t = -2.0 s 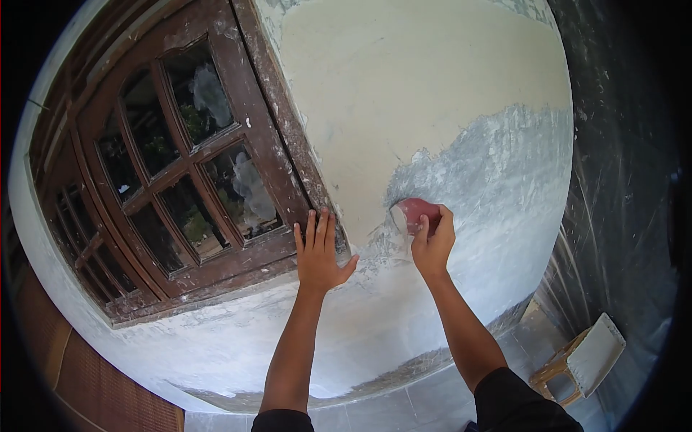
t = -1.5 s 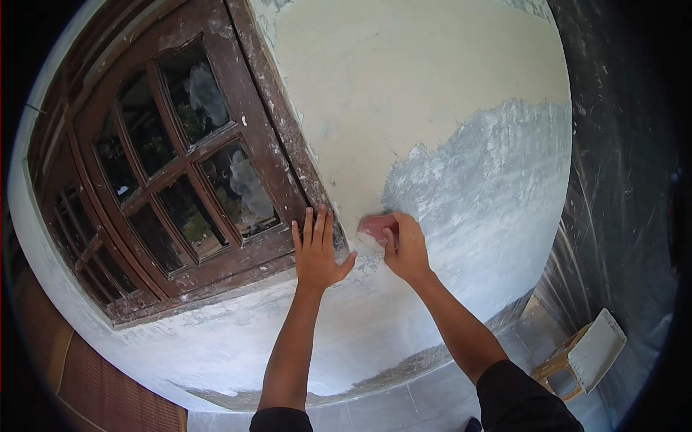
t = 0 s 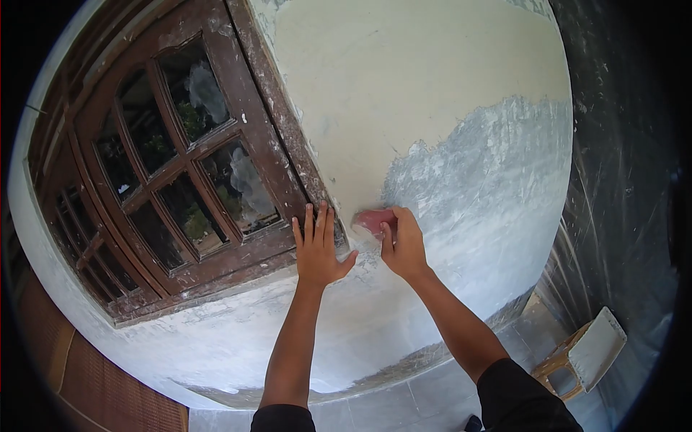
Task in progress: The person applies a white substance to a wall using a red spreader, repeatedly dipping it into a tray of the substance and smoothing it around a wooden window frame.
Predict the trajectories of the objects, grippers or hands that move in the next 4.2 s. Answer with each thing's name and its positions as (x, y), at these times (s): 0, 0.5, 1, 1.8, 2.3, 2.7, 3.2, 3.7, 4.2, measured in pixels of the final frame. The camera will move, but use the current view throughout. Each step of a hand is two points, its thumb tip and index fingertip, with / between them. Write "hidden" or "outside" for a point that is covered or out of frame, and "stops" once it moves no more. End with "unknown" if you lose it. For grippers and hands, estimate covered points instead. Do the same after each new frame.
red plastic putty spreader: (374, 225) (423, 189) (382, 207) (396, 204) (402, 197) (429, 184) (374, 201) (431, 196) (374, 231)
right hand: (391, 222)/(397, 206) (426, 191)/(437, 179) (392, 208)/(400, 192) (405, 205)/(414, 189) (410, 195)/(419, 181) (432, 184)/(444, 174) (385, 202)/(389, 185) (432, 196)/(444, 187) (387, 231)/(392, 215)

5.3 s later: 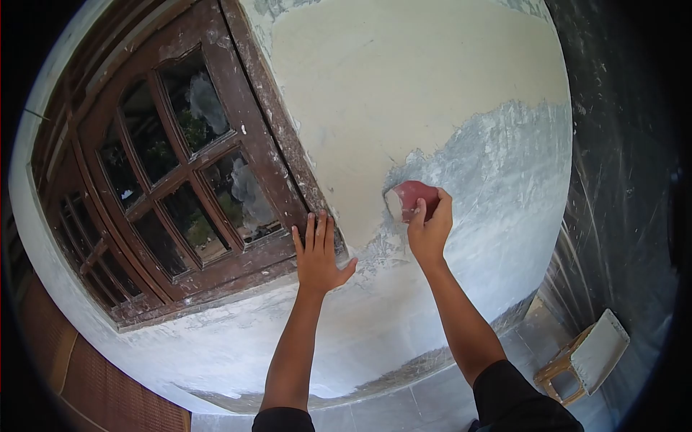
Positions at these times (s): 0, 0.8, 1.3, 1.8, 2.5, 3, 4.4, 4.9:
red plastic putty spreader: (411, 201) (373, 192) (396, 193) (402, 198) (401, 193) (372, 186) (529, 230) (584, 278)
right hand: (417, 201)/(427, 188) (383, 194)/(391, 175) (407, 191)/(415, 175) (412, 198)/(419, 181) (409, 192)/(418, 177) (381, 188)/(388, 171) (539, 229)/(542, 222) (592, 278)/(595, 274)

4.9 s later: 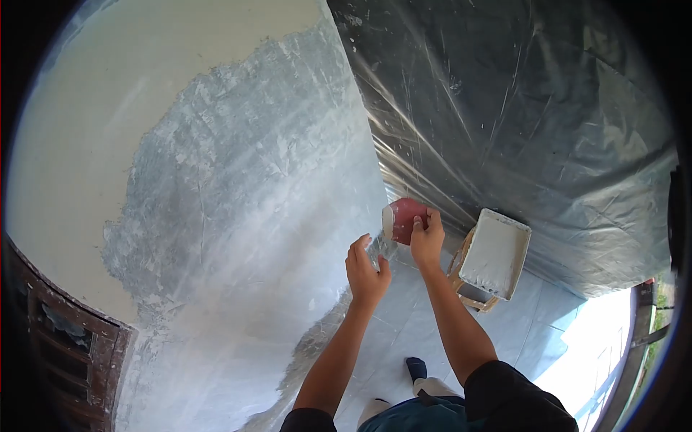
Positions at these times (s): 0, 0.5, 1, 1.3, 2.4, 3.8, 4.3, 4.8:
red plastic putty spreader: (405, 221) (474, 257) (499, 271) (496, 270) (473, 267) (471, 269) (473, 272) (482, 263)
left hand: (380, 257)/(367, 236) (433, 275)/(432, 262) (458, 287)/(457, 278) (462, 289)/(460, 280) (451, 272)/(456, 281) (451, 267)/(459, 280) (452, 267)/(457, 279) (451, 266)/(447, 266)
right hand: (418, 218)/(422, 210) (483, 257)/(487, 250) (508, 274)/(510, 269) (504, 274)/(505, 268) (480, 270)/(476, 261) (473, 266)/(468, 258) (479, 267)/(474, 259) (490, 260)/(487, 255)

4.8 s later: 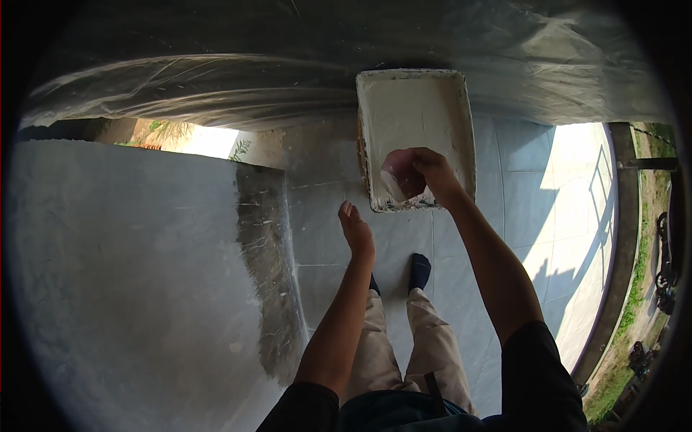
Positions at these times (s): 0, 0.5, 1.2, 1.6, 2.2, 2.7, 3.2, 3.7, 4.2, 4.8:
red plastic putty spreader: (402, 175) (372, 154) (119, 318) (94, 408) hidden hidden hidden hidden hidden hidden
left hand: (352, 205)/(347, 200) (343, 203)/(311, 185) (139, 364)/(104, 361) outside unknown
right hand: (414, 164)/(404, 154) (397, 149)/(384, 137) (136, 328)/(116, 304) (103, 414)/(90, 402) unknown

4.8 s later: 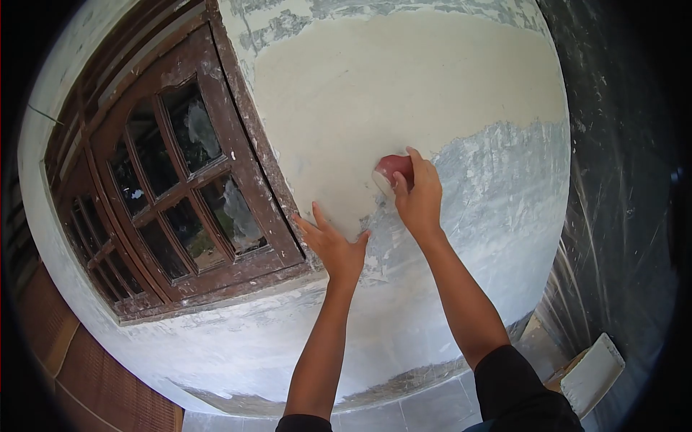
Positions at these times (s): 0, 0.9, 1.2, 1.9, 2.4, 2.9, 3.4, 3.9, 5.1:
red plastic putty spreader: (395, 174) (358, 204) (361, 206) (348, 217) (393, 194) (376, 199) (336, 222) (365, 219) (406, 165)
right hand: (397, 176)/(408, 149) (366, 202)/(372, 175) (365, 208)/(368, 182) (357, 213)/(361, 186) (396, 193)/(410, 172) (380, 200)/(391, 176) (341, 224)/(341, 200) (370, 220)/(379, 198) (405, 165)/(419, 144)

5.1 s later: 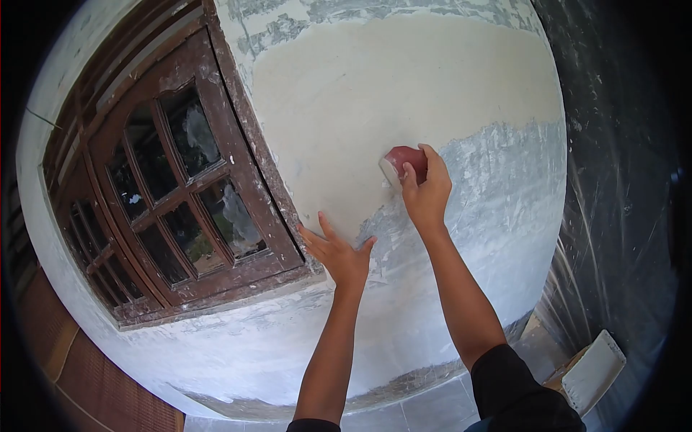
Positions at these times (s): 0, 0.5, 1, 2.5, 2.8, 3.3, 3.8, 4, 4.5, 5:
red plastic putty spreader: (403, 167) (366, 201) (426, 173) (403, 178) (385, 195) (410, 180) (433, 176) (365, 199) (366, 204) (373, 211)
right hand: (403, 167)/(416, 146) (371, 204)/(373, 178) (421, 176)/(434, 155) (407, 177)/(419, 155) (390, 194)/(400, 173) (415, 179)/(427, 157) (430, 175)/(448, 159) (368, 198)/(380, 174) (369, 206)/(375, 181) (378, 211)/(385, 190)

